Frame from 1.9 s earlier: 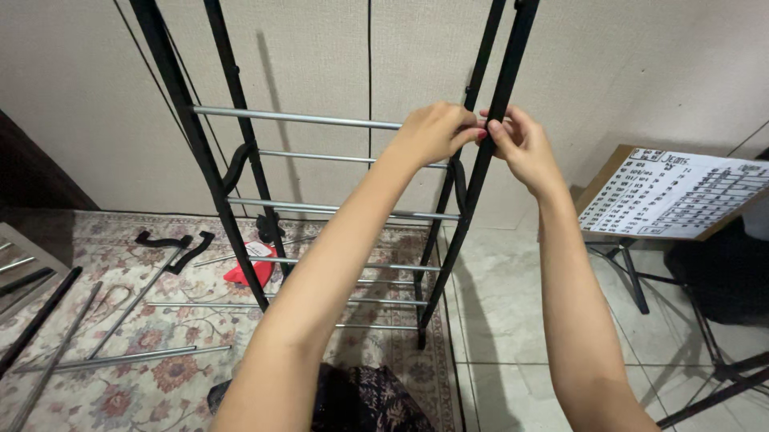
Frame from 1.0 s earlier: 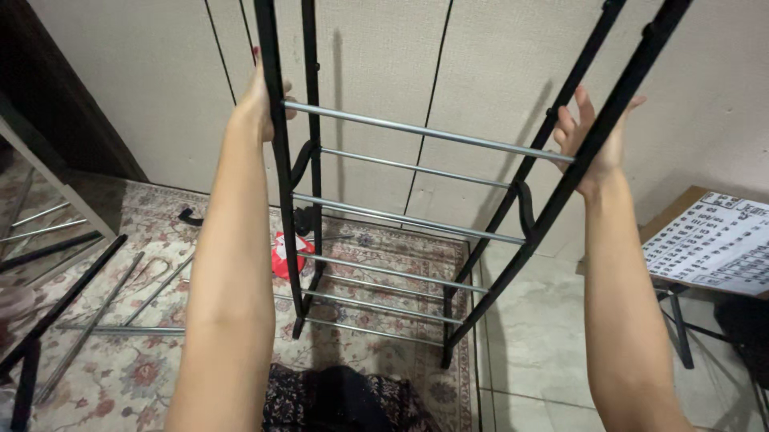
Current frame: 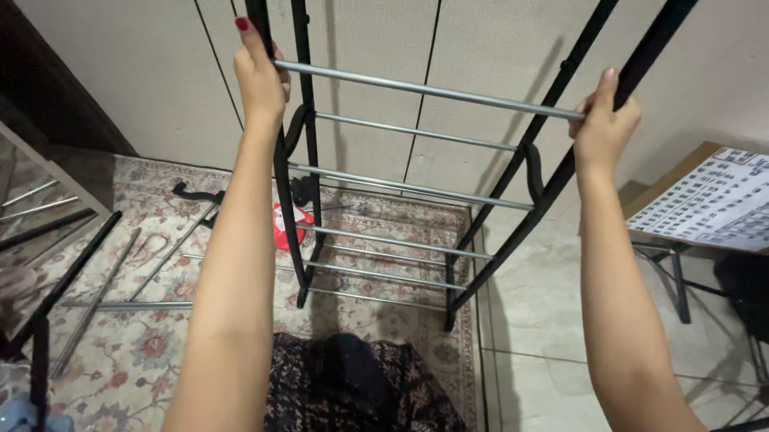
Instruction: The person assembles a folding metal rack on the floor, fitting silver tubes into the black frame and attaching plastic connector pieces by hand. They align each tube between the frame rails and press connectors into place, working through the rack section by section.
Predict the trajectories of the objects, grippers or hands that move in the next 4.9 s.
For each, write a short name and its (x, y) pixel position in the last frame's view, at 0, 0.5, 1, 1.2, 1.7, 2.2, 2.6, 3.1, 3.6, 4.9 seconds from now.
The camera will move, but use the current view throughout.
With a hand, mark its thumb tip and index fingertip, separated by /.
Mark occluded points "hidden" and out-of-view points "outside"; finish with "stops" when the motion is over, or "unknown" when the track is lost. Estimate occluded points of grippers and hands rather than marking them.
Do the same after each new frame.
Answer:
black metal rack with silver rails: (408, 186) (413, 185) (438, 182) (438, 182) (438, 182) (438, 182) (438, 182) (438, 182) (410, 150) (406, 154)
silver metal tube: (144, 306) (144, 306) (144, 306) (144, 306) (144, 306) (167, 311) (186, 297) (275, 131) outside outside
left hand: (238, 29)/(276, 65) (244, 26)/(275, 65) (228, 228)/(229, 225) (239, 293)/(237, 300) (257, 316)/(258, 319) (254, 318)/(246, 329) (140, 292)/(155, 297) (184, 93)/(208, 94) outside outside
right hand: (613, 69)/(597, 102) (620, 72)/(603, 107) (476, 140)/(479, 132) (275, 241)/(278, 237) (275, 319)/(269, 307) (290, 322)/(287, 320) (314, 301)/(309, 294) (326, 145)/(319, 133) outside outside

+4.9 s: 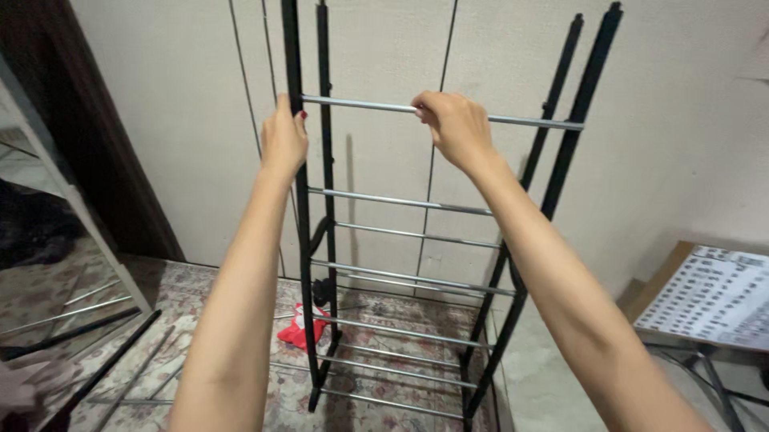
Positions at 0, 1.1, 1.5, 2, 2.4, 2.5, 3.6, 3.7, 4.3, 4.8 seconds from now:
black metal rack with silver rails: (415, 258) (406, 261) (406, 261) (406, 261) (405, 272) (404, 274) (396, 256) (398, 250) (399, 258) (398, 266)
silver metal tube: (442, 113) (428, 130) (419, 182) (406, 239) (403, 233) (403, 230) (394, 217) stops
left hand: (302, 115)/(292, 105) (420, 190)/(422, 150) (473, 213)/(484, 185) (502, 278)/(501, 267) (516, 288)/(512, 259) (518, 285)/(519, 254) (509, 279)/(541, 269) (515, 286)/(545, 279) (541, 300)/(545, 296) (548, 301)/(541, 301)
right hand: (419, 111)/(419, 109) (534, 161)/(570, 125) (543, 232)/(552, 184) (547, 262)/(534, 231) (536, 278)/(526, 250) (537, 278)/(526, 250) (581, 296)/(586, 287) (573, 284)/(569, 271) (570, 283)/(565, 265) (562, 284)/(558, 272)

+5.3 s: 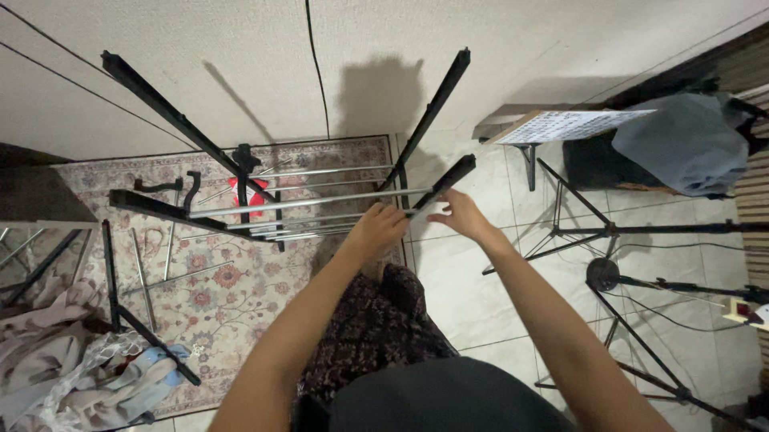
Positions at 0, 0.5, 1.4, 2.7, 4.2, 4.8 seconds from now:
left hand: (402, 228)/(405, 218) (403, 221)/(417, 203) (401, 220)/(411, 213) (418, 221)/(416, 217) (418, 229)/(408, 225) (418, 231)/(409, 227)
right hand: (425, 216)/(432, 197) (412, 221)/(413, 207) (419, 225)/(419, 216) (422, 224)/(424, 214) (421, 230)/(423, 217) (420, 231)/(424, 219)

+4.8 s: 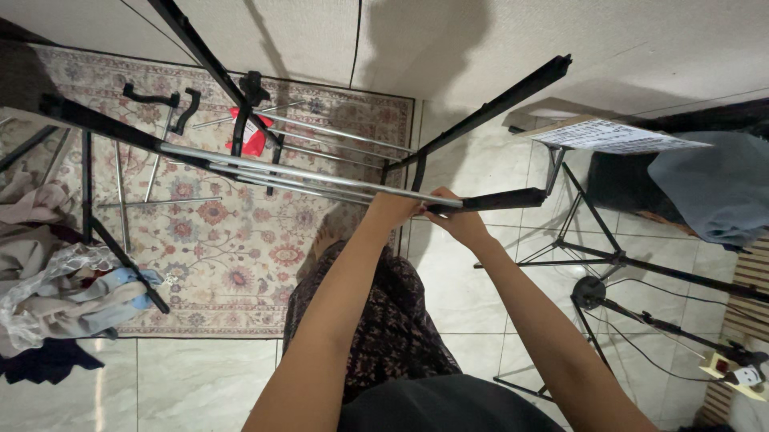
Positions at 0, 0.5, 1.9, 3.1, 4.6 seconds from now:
black metal rack with silver rails: (322, 160) (322, 161) (326, 150) (326, 138) (324, 130)
silver metal tube: (310, 175) (310, 175) (315, 168) (319, 123) (313, 114)
left hand: (422, 211)/(413, 204) (420, 211)/(416, 206) (446, 209)/(444, 198) (438, 140)/(451, 137) (438, 133)/(436, 136)
right hand: (425, 215)/(432, 203) (423, 215)/(430, 200) (443, 206)/(447, 177) (461, 149)/(464, 133) (450, 144)/(453, 128)

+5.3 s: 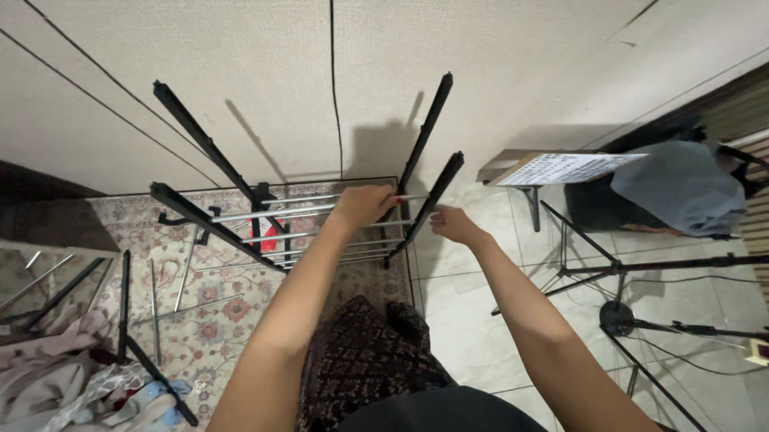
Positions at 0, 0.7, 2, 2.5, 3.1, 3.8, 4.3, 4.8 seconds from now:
black metal rack with silver rails: (330, 224) (333, 227) (344, 220) (339, 228) (360, 228) (407, 238) (368, 222) (354, 221)
silver metal tube: (320, 208) (342, 209) stops
left hand: (398, 197)/(389, 196) (135, 201)/(185, 227) (197, 197)/(221, 200) (377, 175)/(376, 179) (465, 211)/(464, 224) (382, 147)/(388, 175) (242, 96)/(294, 125) (230, 142)/(217, 145)
right hand: (425, 226)/(425, 204) (482, 221)/(504, 217) (466, 173)/(463, 149) (457, 200)/(454, 191) (462, 245)/(462, 227) (372, 183)/(384, 164) (240, 275)/(246, 203) (484, 268)/(504, 240)

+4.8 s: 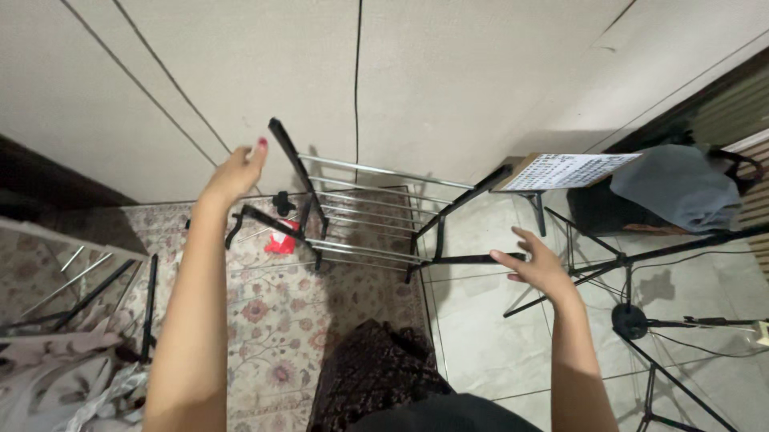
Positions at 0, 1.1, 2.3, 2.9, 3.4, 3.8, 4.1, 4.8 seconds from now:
black metal rack with silver rails: (373, 218) (367, 186) (413, 184) stops
silver metal tube: (179, 315) (179, 315) (179, 315) (179, 315) (179, 315) (194, 317) (202, 320) (87, 269)
silver metal tube: (201, 315) (201, 315) (201, 315) (201, 315) (201, 315) (208, 318) (217, 311) (133, 219)
left hand: (265, 144)/(249, 149) (285, 148)/(272, 135) (268, 304)/(220, 290) (260, 304)/(220, 295) (250, 320)/(229, 312) (200, 337)/(186, 336) (223, 341)/(208, 338) (164, 299)/(170, 299)
right hand: (496, 257)/(514, 233) (480, 168)/(483, 154) (306, 282)/(297, 241) (279, 284)/(257, 251) (261, 298)/(245, 278) (255, 304)/(246, 303) (257, 297)/(260, 296) (201, 245)/(206, 239)

